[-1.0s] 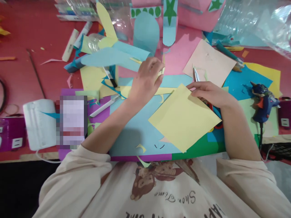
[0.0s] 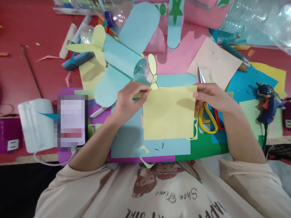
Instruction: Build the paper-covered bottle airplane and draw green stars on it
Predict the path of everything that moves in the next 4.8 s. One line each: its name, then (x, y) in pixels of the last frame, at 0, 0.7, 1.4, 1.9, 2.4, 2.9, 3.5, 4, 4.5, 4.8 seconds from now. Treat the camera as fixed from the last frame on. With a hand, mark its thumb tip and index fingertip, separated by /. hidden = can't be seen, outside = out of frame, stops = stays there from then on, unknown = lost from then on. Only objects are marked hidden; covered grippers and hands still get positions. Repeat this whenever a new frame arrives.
pale yellow paper sheet: (169, 113) (166, 122) (155, 120) (173, 123) (168, 124) (168, 122) (168, 122) (168, 123) (168, 125) (167, 125)
yellow paper scrap with cut-out holes: (194, 130) (194, 130) (194, 121) (200, 98) (207, 101) stops
left hand: (146, 92)/(150, 90) (161, 110)/(169, 104) (165, 121)/(169, 109) (172, 137)/(179, 119) (165, 128)/(175, 127) (165, 123)/(176, 121) (167, 123)/(172, 105) (166, 121)/(171, 102) (162, 122)/(170, 110) (167, 134)/(168, 116)
right hand: (189, 95)/(187, 97) (175, 108)/(168, 94) (190, 115)/(197, 114) (206, 82)/(203, 71) (179, 103)/(177, 101) (184, 98)/(181, 101) (185, 99)/(179, 100) (185, 102)/(175, 102) (177, 123)/(166, 114) (172, 131)/(167, 117)

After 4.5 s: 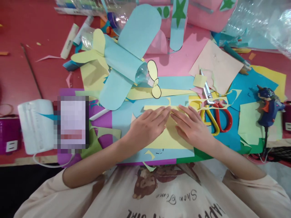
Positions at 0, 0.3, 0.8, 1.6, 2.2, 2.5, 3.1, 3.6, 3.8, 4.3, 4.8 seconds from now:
left hand: (164, 124)/(172, 112) (168, 136)/(170, 118) (169, 135)/(170, 117) (169, 135)/(170, 118) (169, 135)/(169, 117) (169, 135)/(169, 117) (169, 134)/(170, 117) (169, 135)/(170, 117) (169, 134)/(169, 117) (167, 132)/(168, 114) (153, 129)/(152, 113)
right hand: (178, 125)/(168, 116) (173, 133)/(168, 118) (173, 132)/(169, 116) (172, 132)/(171, 117) (173, 132)/(171, 117) (173, 131)/(172, 117) (173, 131)/(171, 117) (173, 131)/(172, 117) (173, 131)/(172, 117) (171, 125)/(171, 123) (186, 119)/(183, 108)

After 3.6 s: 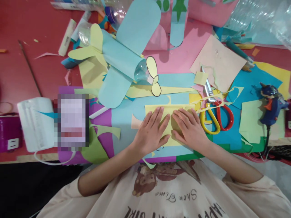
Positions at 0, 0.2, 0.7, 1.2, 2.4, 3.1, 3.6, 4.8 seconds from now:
pale yellow paper sheet: (170, 125) (170, 125) (169, 126) (171, 125) (177, 124) (176, 125) (179, 87) (158, 55)
red and yellow handled scissors: (211, 101) (211, 101) (211, 101) (211, 101) (211, 101) (211, 101) (211, 101) (245, 115)
yellow paper scrap with cut-out holes: (211, 102) (211, 102) (211, 102) (211, 102) (212, 94) (212, 84) (209, 78) (209, 78)
left hand: (169, 133)/(170, 115) (169, 133)/(170, 115) (167, 131)/(168, 112) (153, 127)/(152, 111) (166, 108)/(164, 104) (159, 104)/(161, 106) (153, 93)/(158, 89) (161, 97)/(155, 98)
right hand: (173, 129)/(172, 115) (173, 129)/(172, 116) (172, 123)/(172, 121) (187, 117)/(184, 106) (199, 114)/(199, 101) (216, 86)/(207, 76) (222, 107)/(222, 96) (253, 129)/(235, 124)

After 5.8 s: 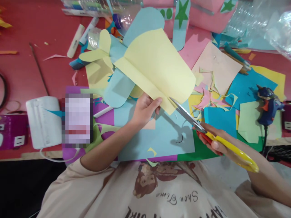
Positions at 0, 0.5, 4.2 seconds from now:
pale yellow paper sheet: (156, 70) (158, 73) (169, 85)
red and yellow handled scissors: (205, 131) (203, 131) (196, 135)
left hand: (163, 98)/(158, 98) (165, 99)/(159, 98) (169, 103)/(163, 99)
right hand: (211, 142)/(195, 135) (208, 142)/(190, 133) (204, 149)/(184, 135)

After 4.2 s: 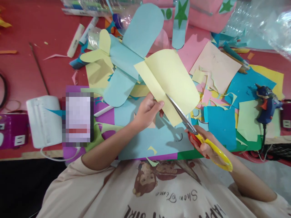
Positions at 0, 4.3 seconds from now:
pale yellow paper sheet: (168, 84) (182, 97)
left hand: (169, 102)/(163, 97) (168, 102)/(170, 88)

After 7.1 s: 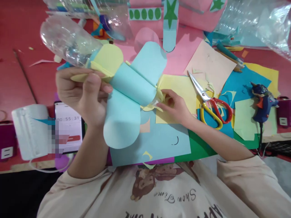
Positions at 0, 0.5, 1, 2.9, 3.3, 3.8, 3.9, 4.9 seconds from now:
paper-covered bottle airplane: (132, 84) (146, 91) (166, 90) (132, 65) (153, 78) (154, 78) (156, 79) (161, 82)
dark blue glue gun: (263, 102) (263, 102) (263, 102) (263, 102) (263, 102) (263, 102) (263, 102) (269, 116)
folded yellow paper strip: (161, 90) (172, 81) hidden hidden hidden hidden hidden hidden
left hand: (93, 76)/(89, 79) (109, 76)/(101, 75) (143, 102)/(129, 65) (109, 85)/(93, 57) (133, 92)/(124, 70) (138, 93)/(131, 71) (140, 95)/(136, 74) (143, 95)/(140, 75)
right hand: (157, 104)/(158, 95) (183, 85)/(186, 90) (202, 71)/(203, 77) (170, 118)/(164, 120) (188, 113)/(194, 117) (230, 102)/(230, 101) (261, 111)/(265, 108) (278, 109)/(282, 104)

